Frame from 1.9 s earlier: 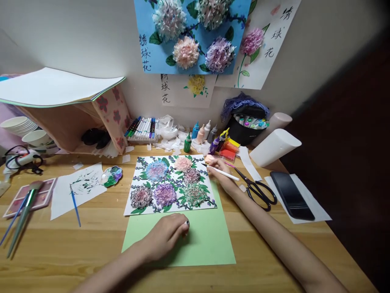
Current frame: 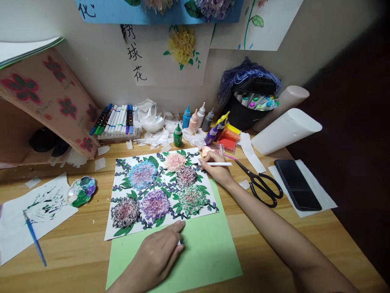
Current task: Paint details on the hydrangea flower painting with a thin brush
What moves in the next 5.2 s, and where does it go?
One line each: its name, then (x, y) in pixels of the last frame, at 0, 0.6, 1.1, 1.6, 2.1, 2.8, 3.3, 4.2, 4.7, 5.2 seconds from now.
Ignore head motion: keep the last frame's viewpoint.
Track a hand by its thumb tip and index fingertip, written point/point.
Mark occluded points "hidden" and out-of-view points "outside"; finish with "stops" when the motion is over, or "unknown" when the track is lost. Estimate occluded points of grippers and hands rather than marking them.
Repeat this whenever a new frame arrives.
white brush pen with black tip: (216, 164) (217, 166) (223, 165) (220, 175) (217, 174) (216, 175) (215, 176) (213, 178) (213, 178) (217, 175)
left hand: (179, 247)/(183, 244) (183, 250)/(184, 246) (181, 246)/(186, 235) (179, 247)/(183, 244) (180, 245)/(186, 234) (180, 244)/(187, 235) (180, 244)/(187, 235) (181, 245)/(186, 236) (181, 244)/(187, 233) (181, 245)/(186, 238)
right hand: (199, 159)/(206, 166) (202, 159)/(209, 166) (210, 156)/(215, 164) (205, 169)/(206, 167) (205, 170)/(206, 170) (207, 169)/(208, 170) (208, 170)/(209, 171) (204, 174)/(203, 173) (203, 175)/(202, 173) (208, 169)/(209, 170)

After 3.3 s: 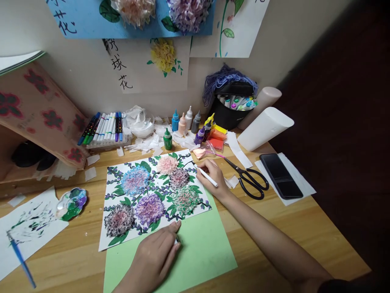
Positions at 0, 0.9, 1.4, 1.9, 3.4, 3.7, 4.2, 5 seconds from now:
white brush pen with black tip: (206, 176) (204, 177) (204, 177) (207, 175) (222, 178) (232, 204) outside (119, 285)
left hand: (176, 245)/(182, 236) (176, 246)/(181, 237) (176, 245)/(182, 233) (176, 246)/(181, 239) (91, 270)/(109, 245) (74, 229)/(85, 227) (99, 221)/(102, 219) (100, 223)/(103, 220)
right hand: (199, 170)/(200, 171) (195, 174)/(194, 174) (194, 175)/(194, 174) (199, 169)/(200, 170) (214, 173)/(214, 165) (220, 197)/(223, 185) (114, 278)/(106, 292) (111, 274)/(109, 283)

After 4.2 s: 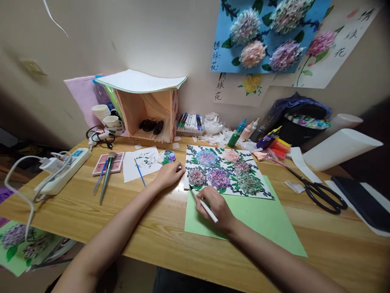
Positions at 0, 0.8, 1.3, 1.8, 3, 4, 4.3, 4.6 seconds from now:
white brush pen with black tip: (206, 208) (203, 206) (203, 208) (205, 205) (207, 204) (204, 208) (206, 207) (220, 215)
right hand: (200, 200)/(199, 202) (196, 198)/(196, 202) (195, 202)/(195, 205) (197, 199)/(196, 201) (200, 195)/(200, 199) (196, 201)/(194, 204) (198, 201)/(197, 202) (212, 204)/(209, 205)

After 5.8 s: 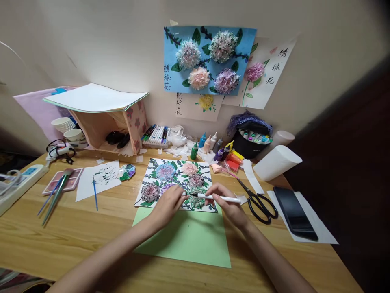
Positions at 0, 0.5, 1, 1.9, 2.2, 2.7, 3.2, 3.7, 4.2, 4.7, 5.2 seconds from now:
white brush pen with black tip: (219, 198) (205, 226) (230, 193) (226, 188) (226, 189) (226, 189) (229, 189) (231, 188) (234, 189) (234, 188) (234, 185)
small white pen cap: (185, 195) (179, 217) (190, 221) (191, 225) (191, 225) (193, 226) (192, 224) (192, 224) (192, 225) (203, 230) hidden
left hand: (186, 195)/(184, 201) (181, 221)/(174, 223) (190, 223)/(188, 226) (191, 226)/(190, 228) (192, 226)/(190, 227) (193, 226)/(190, 228) (193, 226)/(191, 227) (193, 226)/(190, 228) (193, 226)/(190, 228) (208, 231)/(203, 231) (226, 208)/(225, 204)
right hand: (212, 194)/(208, 196) (197, 223)/(189, 231) (224, 188)/(221, 187) (212, 180)/(218, 188) (213, 181)/(218, 189) (213, 182)/(219, 189) (218, 182)/(223, 190) (223, 180)/(227, 189) (226, 182)/(231, 190) (227, 178)/(225, 184) (225, 177)/(223, 186)

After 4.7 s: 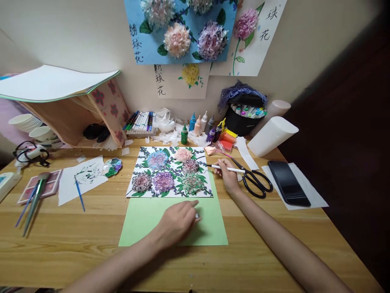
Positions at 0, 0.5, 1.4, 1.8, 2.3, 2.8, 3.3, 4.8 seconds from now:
white brush pen with black tip: (227, 168) (227, 166) (227, 167) (226, 168) (227, 167) (227, 167) (226, 167) (219, 171)
left hand: (202, 217)/(198, 217) (220, 190)/(220, 186) (221, 189)/(221, 188) (222, 187)/(220, 189) (225, 185)/(219, 188) (225, 185)/(219, 188) (224, 186)/(219, 189) (221, 191)/(218, 186)
right hand: (219, 159)/(217, 166) (216, 160)/(216, 168) (214, 161)/(215, 170) (213, 161)/(215, 170) (216, 159)/(217, 169) (217, 159)/(219, 169) (214, 161)/(216, 170) (207, 171)/(210, 172)

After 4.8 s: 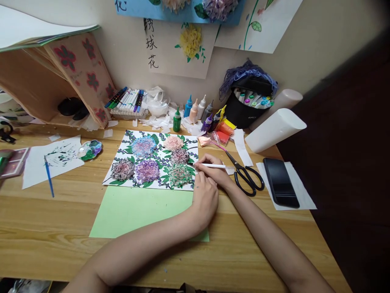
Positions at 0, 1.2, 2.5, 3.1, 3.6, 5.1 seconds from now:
white brush pen with black tip: (209, 165) (212, 166) (215, 164) (218, 163) (219, 163) (225, 163)
left hand: (208, 186)/(207, 180) (208, 185)/(206, 183) (209, 185)/(206, 184) (210, 185)/(207, 185) (209, 185)/(206, 184) (204, 169)/(199, 172)
right hand: (196, 164)/(200, 165) (197, 163)/(203, 166) (201, 160)/(208, 166) (206, 156)/(212, 164) (206, 156)/(212, 164) (214, 154)/(217, 165)

